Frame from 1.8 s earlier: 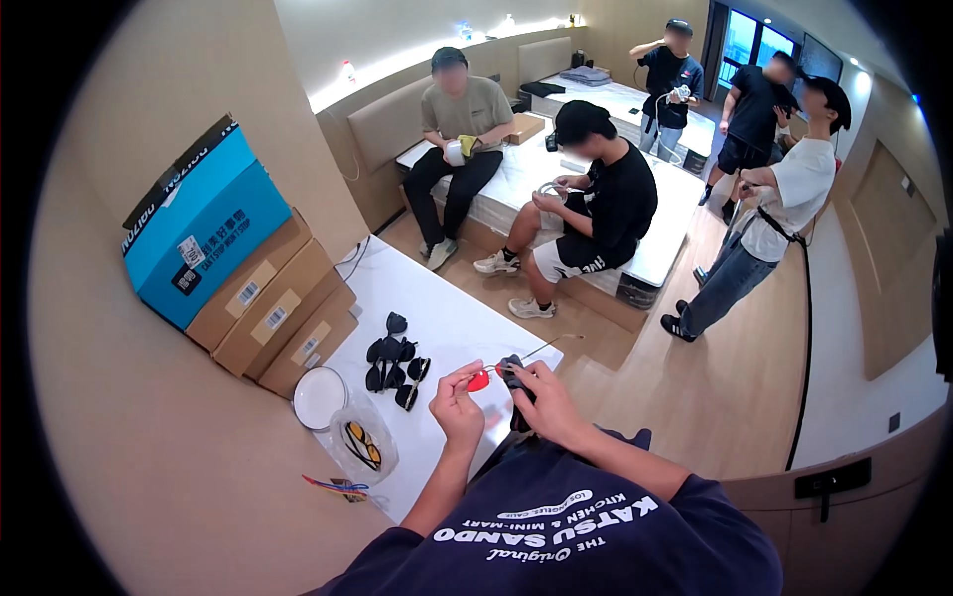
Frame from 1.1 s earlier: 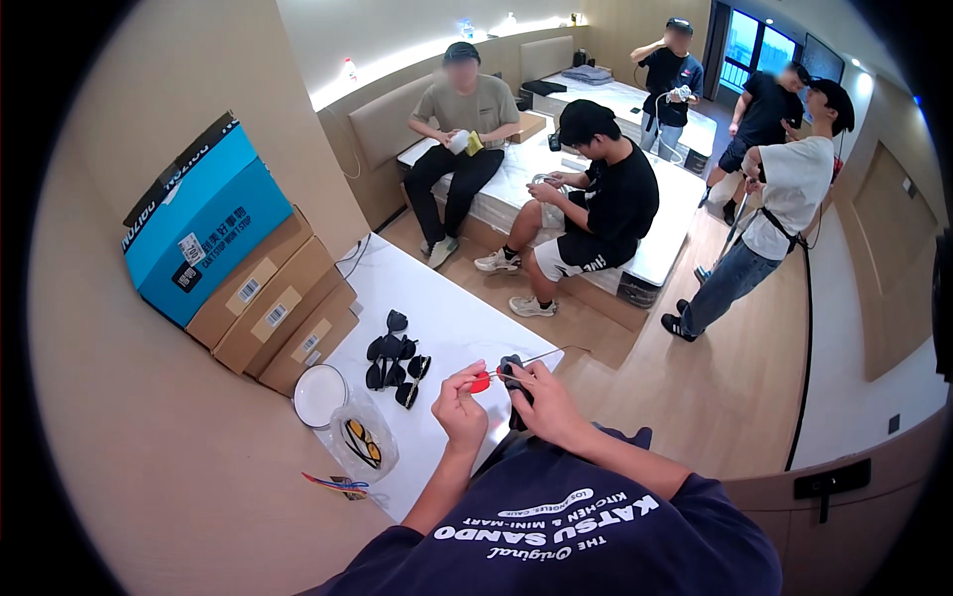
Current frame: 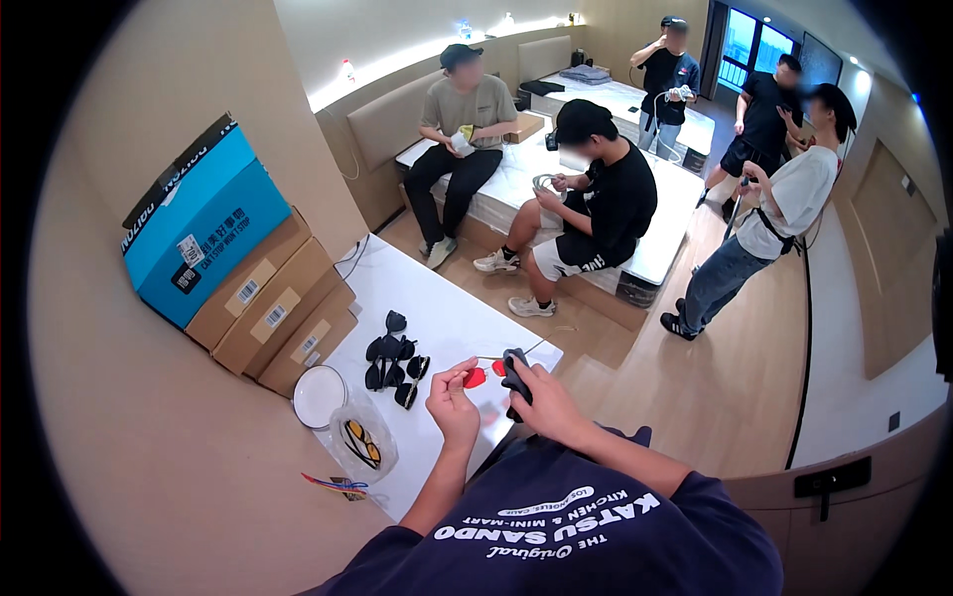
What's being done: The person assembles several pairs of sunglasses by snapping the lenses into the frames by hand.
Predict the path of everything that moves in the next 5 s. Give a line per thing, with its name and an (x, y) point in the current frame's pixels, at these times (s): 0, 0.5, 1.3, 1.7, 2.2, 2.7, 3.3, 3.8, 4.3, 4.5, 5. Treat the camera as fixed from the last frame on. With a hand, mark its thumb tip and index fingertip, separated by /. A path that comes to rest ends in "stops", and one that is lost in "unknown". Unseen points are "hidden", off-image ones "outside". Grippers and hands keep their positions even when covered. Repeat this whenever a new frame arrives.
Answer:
red-lens sunglasses: (488, 371) (480, 373) (493, 370) (501, 372) (501, 372) (508, 380) (504, 383) (502, 379) (499, 380) (488, 371) (506, 379)
dark gray cloth pouch: (517, 375) (507, 382) (494, 390) (499, 390) (498, 392) (499, 396) (493, 397) (498, 399) (495, 400) (496, 407) (497, 394)
left hand: (454, 372)/(463, 373) (444, 373)/(454, 374) (463, 377)/(472, 377) (470, 375)/(480, 377) (469, 370)/(476, 375) (477, 372)/(484, 379) (470, 373)/(480, 376) (473, 369)/(479, 375) (473, 371)/(479, 375) (463, 366)/(470, 370) (471, 375)/(479, 379)
right hand: (515, 397)/(514, 358) (512, 401)/(505, 363) (503, 416)/(487, 375) (510, 413)/(498, 382) (508, 415)/(492, 380) (508, 417)/(498, 380) (502, 419)/(490, 381) (501, 420)/(493, 377) (503, 421)/(493, 382) (502, 426)/(490, 390) (499, 413)/(493, 378)

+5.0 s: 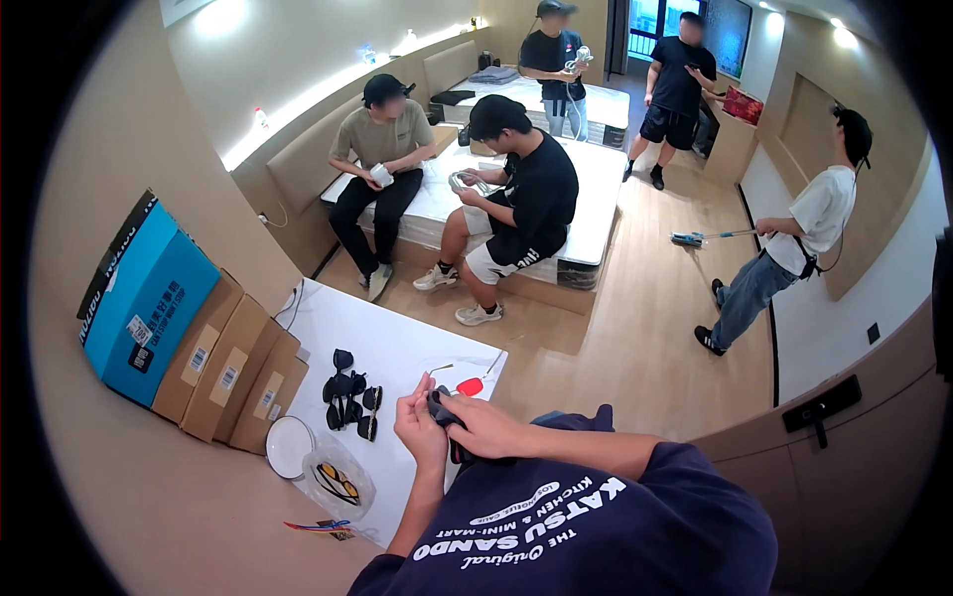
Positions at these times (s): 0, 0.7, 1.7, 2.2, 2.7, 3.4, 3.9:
red-lens sunglasses: (451, 392) (456, 398) (416, 385) (437, 382) (452, 381) (456, 381) (434, 387)
dark gray cloth pouch: (444, 408) (442, 412) (445, 378) stops
left hand: (417, 395)/(425, 398) (415, 390)/(423, 394) (371, 389)/(381, 390) (388, 384)/(397, 387) (405, 387)/(418, 386) (421, 393)/(425, 391) (405, 398)/(413, 398)
right hand: (451, 426)/(438, 394) (460, 432)/(436, 402) (470, 356)/(457, 358) (470, 361)/(460, 368) (479, 356)/(476, 356) (481, 356)/(483, 356) (471, 367)/(464, 364)

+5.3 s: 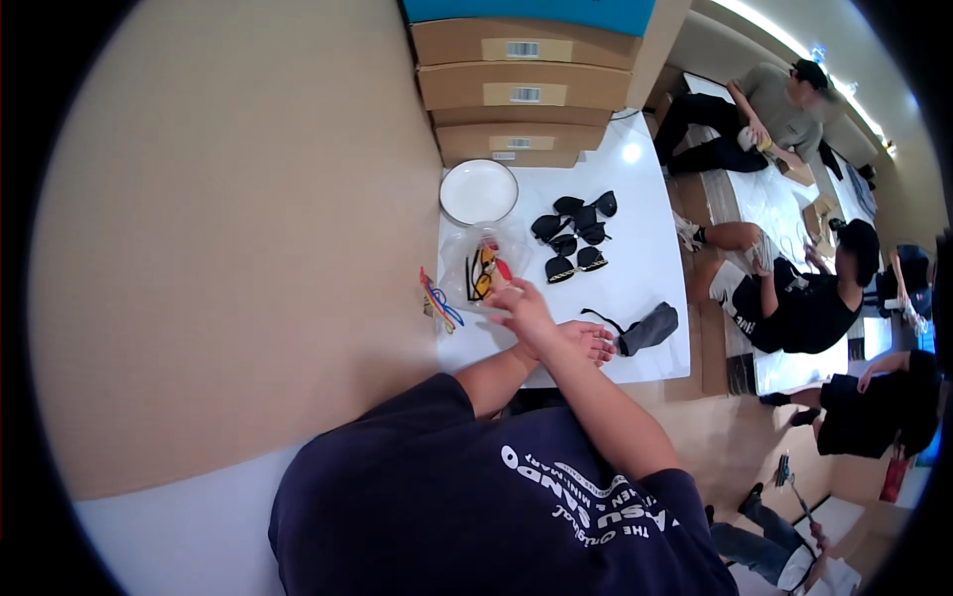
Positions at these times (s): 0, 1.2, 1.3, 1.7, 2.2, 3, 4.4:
red-lens sunglasses: (499, 265) (479, 281) stops
black sunglasses with gold arms: (575, 264) (556, 282) (576, 282) (574, 301) (579, 313) (590, 312) (596, 298)
left hand: (603, 327)/(610, 338) (574, 328)/(584, 340) (572, 338)/(571, 351) (566, 294)/(568, 290) (562, 292)/(570, 286) (567, 286)/(572, 280) (569, 266)/(568, 270)
right hand: (497, 288)/(505, 283) (553, 281)/(558, 277) (564, 290)/(567, 277) (577, 317)/(580, 305) (589, 322)/(590, 317) (604, 317)/(605, 312) (669, 281)/(668, 279)

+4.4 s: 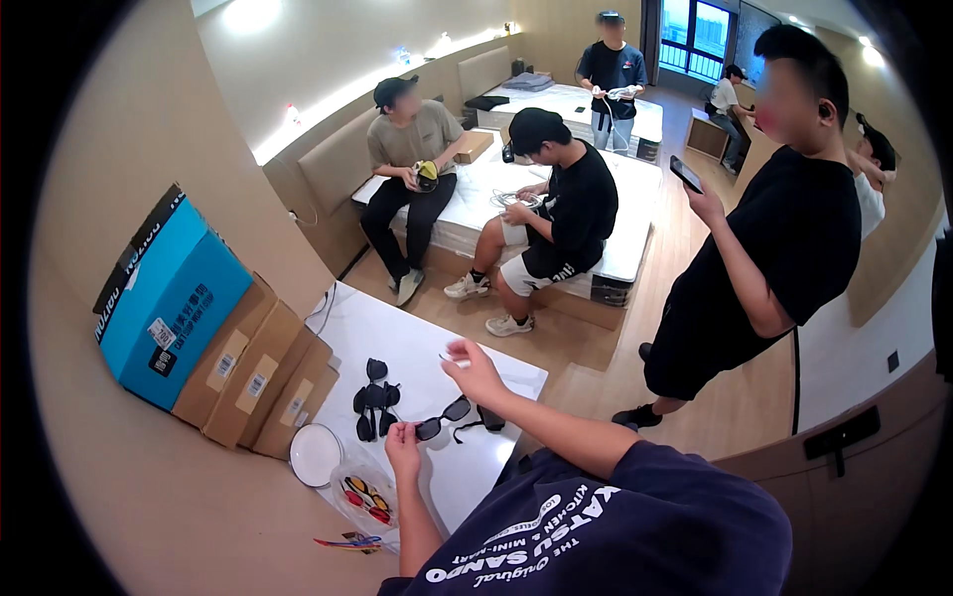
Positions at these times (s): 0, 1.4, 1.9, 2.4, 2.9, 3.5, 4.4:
dark gray cloth pouch: (490, 416) (490, 416) (490, 416) (490, 416) (490, 416) (488, 390) (488, 392)
right hand: (444, 364)/(445, 361) (806, 424)/(696, 518) (811, 440)/(713, 543) (756, 339)/(663, 480) (442, 338)/(452, 367) (481, 406)/(503, 378) (497, 400)/(501, 383)

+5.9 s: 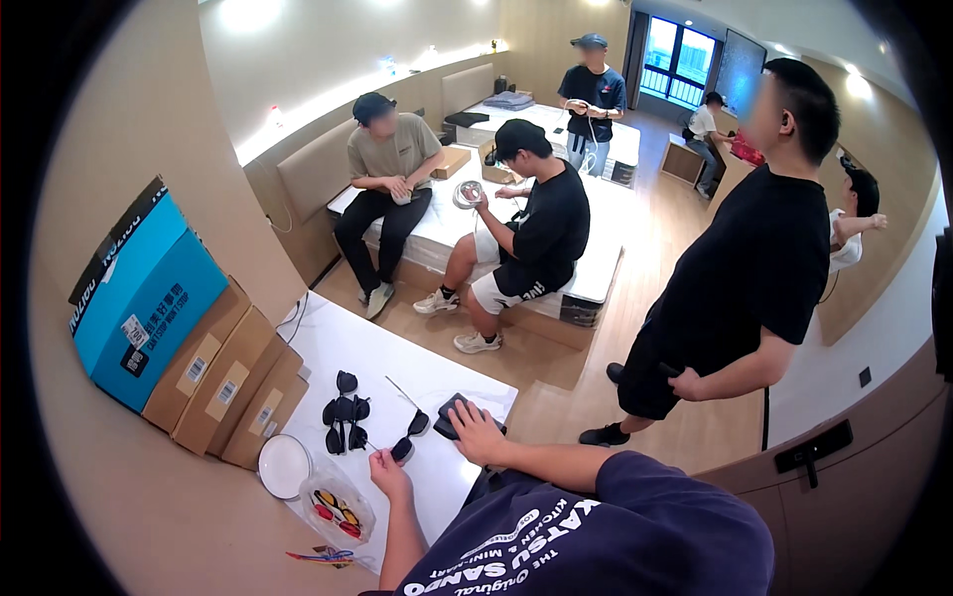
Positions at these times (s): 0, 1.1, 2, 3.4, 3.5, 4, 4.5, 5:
black sunglasses with gold arms: (410, 437) (422, 433) (425, 425) (435, 420) (436, 421) (435, 422) (433, 422) (425, 415)
left hand: (383, 450)/(388, 451) (387, 439)/(390, 435) (384, 428)/(389, 426) (392, 422)/(396, 423) (393, 422)/(398, 423) (396, 424)/(399, 423) (390, 425)/(396, 423) (383, 427)/(388, 422)
right hand: (458, 441)/(452, 409) (450, 434)/(431, 417) (458, 436)/(441, 409) (468, 428)/(455, 399) (468, 428)/(455, 399) (466, 432)/(452, 403) stops

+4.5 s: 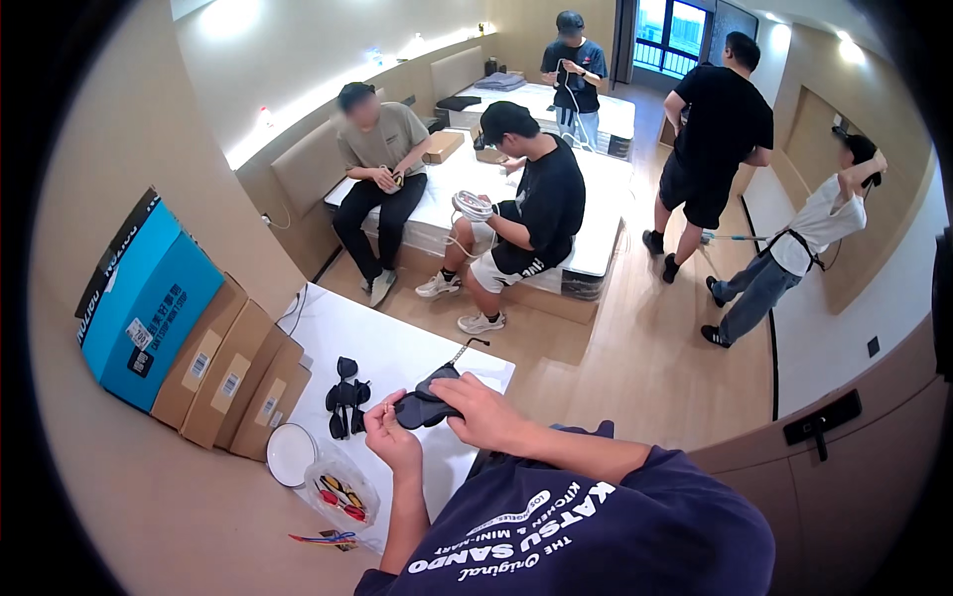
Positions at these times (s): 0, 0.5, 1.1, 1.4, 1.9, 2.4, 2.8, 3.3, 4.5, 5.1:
dark gray cloth pouch: (438, 395) (435, 399) (443, 394) (444, 400) (456, 398) (477, 412) (465, 389) (431, 392) (427, 399) (438, 402)
black sunglasses with gold arms: (426, 402) (417, 395) (423, 396) (421, 399) (440, 400) (452, 405) (433, 388) (417, 402) (412, 405) (408, 402)
left hand: (385, 407)/(391, 405) (378, 410)/(382, 404) (380, 404)/(384, 405) (380, 405)/(384, 403) (394, 404)/(398, 406) (410, 410)/(416, 408) (384, 401)/(392, 401) (373, 408)/(380, 407) (368, 411)/(376, 410) (365, 414)/(373, 412)
right hand: (455, 417)/(436, 387) (458, 415)/(436, 385) (461, 408)/(441, 381) (463, 414)/(443, 388) (477, 418)/(456, 389) (498, 424)/(475, 394) (491, 405)/(462, 379) (452, 412)/(431, 377) (447, 416)/(426, 381) (455, 416)/(434, 387)

